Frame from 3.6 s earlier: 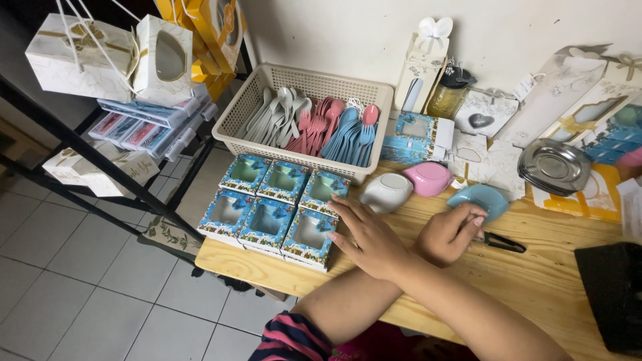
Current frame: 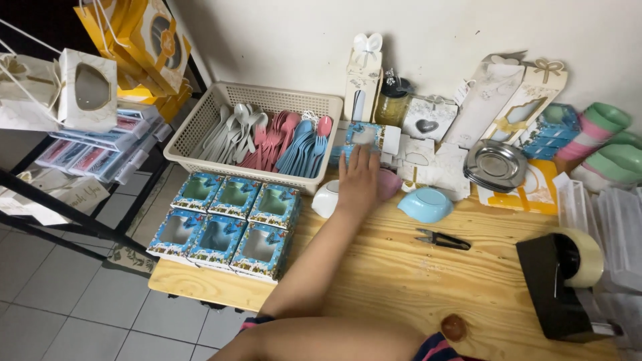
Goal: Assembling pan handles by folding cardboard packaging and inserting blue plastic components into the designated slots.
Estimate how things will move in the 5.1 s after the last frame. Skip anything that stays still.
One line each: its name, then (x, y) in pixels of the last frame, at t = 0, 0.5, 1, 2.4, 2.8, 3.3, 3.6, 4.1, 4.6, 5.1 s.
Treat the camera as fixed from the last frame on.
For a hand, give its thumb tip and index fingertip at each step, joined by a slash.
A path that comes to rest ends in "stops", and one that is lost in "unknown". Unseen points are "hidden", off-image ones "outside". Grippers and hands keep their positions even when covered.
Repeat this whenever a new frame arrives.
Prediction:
blue patterned cardboard window box: (367, 137) (365, 140) (383, 149) (428, 194) (425, 188) (427, 191) (429, 196) (430, 213) (435, 198) (433, 197)
left hand: (397, 183)/(376, 156) (366, 172)/(367, 151) (370, 174)/(380, 144) (423, 195)/(424, 173) (414, 185)/(411, 177) (418, 182)/(391, 150) (421, 184)/(407, 148) (420, 190)/(422, 166) (443, 214)/(411, 157) (429, 216)/(425, 176)

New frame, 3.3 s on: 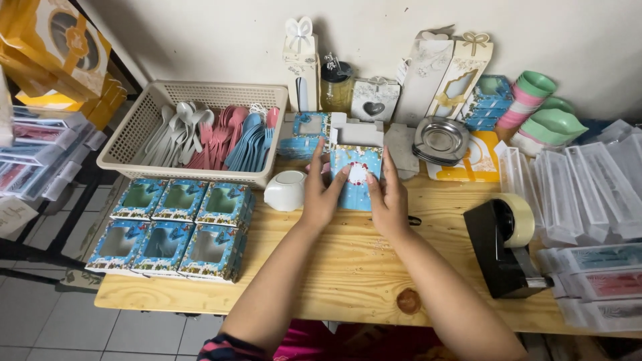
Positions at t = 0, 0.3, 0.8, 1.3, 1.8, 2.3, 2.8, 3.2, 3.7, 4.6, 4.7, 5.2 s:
blue patterned cardboard window box: (356, 174) (357, 179) (361, 195) (362, 180) (360, 179) (362, 185) (361, 186) (363, 186) (361, 185) (358, 181) stops
left hand: (346, 167)/(319, 137) (346, 168)/(330, 134) (349, 174)/(349, 150) (370, 195)/(335, 142) (363, 199)/(351, 160) (373, 207)/(359, 173) (373, 194)/(360, 169) (368, 195)/(364, 170) (368, 196)/(358, 176) (373, 197)/(346, 180) (372, 195)/(346, 180) (375, 199)/(351, 162)
right hand: (373, 177)/(389, 148) (378, 176)/(384, 147) (387, 171)/(379, 158) (380, 174)/(381, 163) (359, 188)/(370, 183) (360, 197)/(368, 169) (369, 187)/(372, 176) (368, 184)/(373, 173) (367, 180)/(368, 168) (353, 191)/(356, 158) (352, 191)/(356, 159) (361, 190)/(361, 162)

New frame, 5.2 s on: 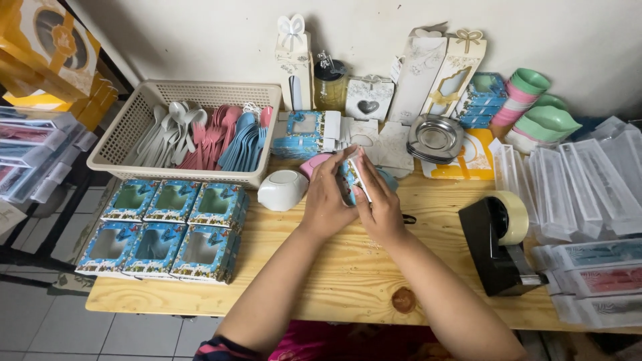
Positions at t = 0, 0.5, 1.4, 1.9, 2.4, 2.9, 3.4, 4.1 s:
blue patterned cardboard window box: (352, 179) (347, 180) (341, 182) (344, 184) (340, 183) (341, 180) (343, 183) (373, 156)
left hand: (370, 197)/(346, 160) (361, 204)/(349, 152) (360, 204)/(345, 153) (359, 208)/(345, 155) (360, 204)/(344, 155) (356, 193)/(346, 157) (363, 187)/(354, 162) (342, 191)/(336, 148)
right hand: (356, 188)/(356, 160) (363, 191)/(350, 163) (354, 199)/(341, 171) (358, 197)/(344, 168) (347, 201)/(337, 171) (342, 199)/(340, 168) (347, 195)/(342, 167) (364, 180)/(357, 176)

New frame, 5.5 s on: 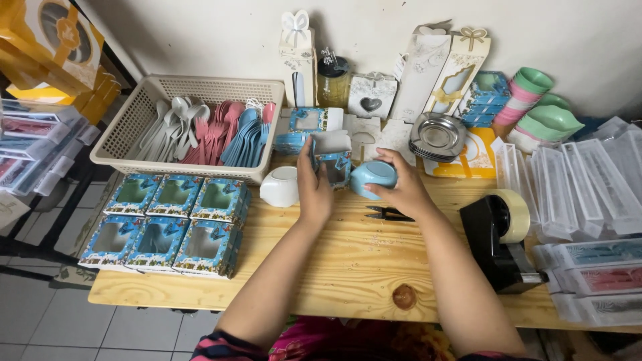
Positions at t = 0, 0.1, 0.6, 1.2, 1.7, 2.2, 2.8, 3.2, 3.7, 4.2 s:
blue patterned cardboard window box: (332, 160) (333, 162) (338, 173) (327, 167) (324, 167) (328, 167) (329, 176) stops
blue leaf-shaped plastic bowl: (373, 176) (380, 169) (387, 167) (352, 184) (353, 185) (347, 180) (374, 196) (367, 212) (360, 204) (358, 211)
black thread snips: (389, 214) (389, 214) (389, 214) (389, 214) (376, 213) (380, 177) (415, 176) (410, 182) (390, 179) (376, 194)
left hand: (320, 165)/(307, 134) (320, 169)/(307, 134) (351, 172)/(342, 144) (344, 168)/(350, 156) (344, 168)/(351, 157) (334, 168)/(336, 157) (371, 196)/(368, 187) (376, 204)/(379, 186) (373, 187)/(373, 184) (377, 194)/(382, 189)
right hand: (368, 189)/(378, 151) (373, 179)/(385, 148) (398, 151)/(391, 144) (375, 205)/(390, 202) (393, 223)/(395, 218) (389, 183)/(390, 177) (398, 181)/(400, 183) (385, 184)/(388, 187) (390, 187)/(381, 165) (387, 196)/(377, 178)

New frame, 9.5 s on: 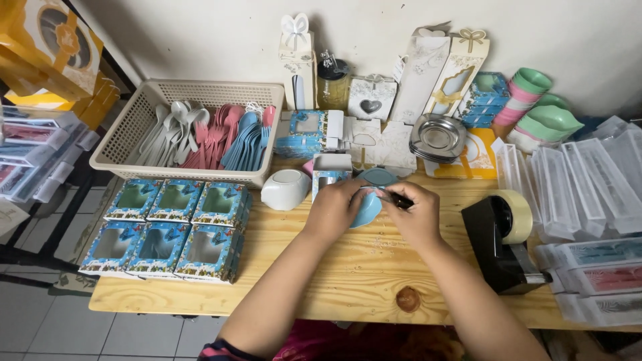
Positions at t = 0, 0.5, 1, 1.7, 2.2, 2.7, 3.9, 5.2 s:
black thread snips: (394, 198) (402, 195) (398, 200) (429, 185) (396, 194) (392, 197) stops
left hand: (366, 189)/(369, 186) (373, 191)/(374, 188) (370, 188)/(372, 186) (368, 190)/(370, 188) (373, 194)/(376, 192) (378, 199)/(382, 193) (377, 199)/(381, 197) (374, 203)/(378, 198)
right hand: (379, 195)/(382, 190) (389, 189)/(387, 196) (384, 194)/(382, 185) (416, 180)/(415, 171) (387, 189)/(375, 173) (390, 198)/(376, 180) (393, 198)/(378, 183) (391, 193)/(374, 189)

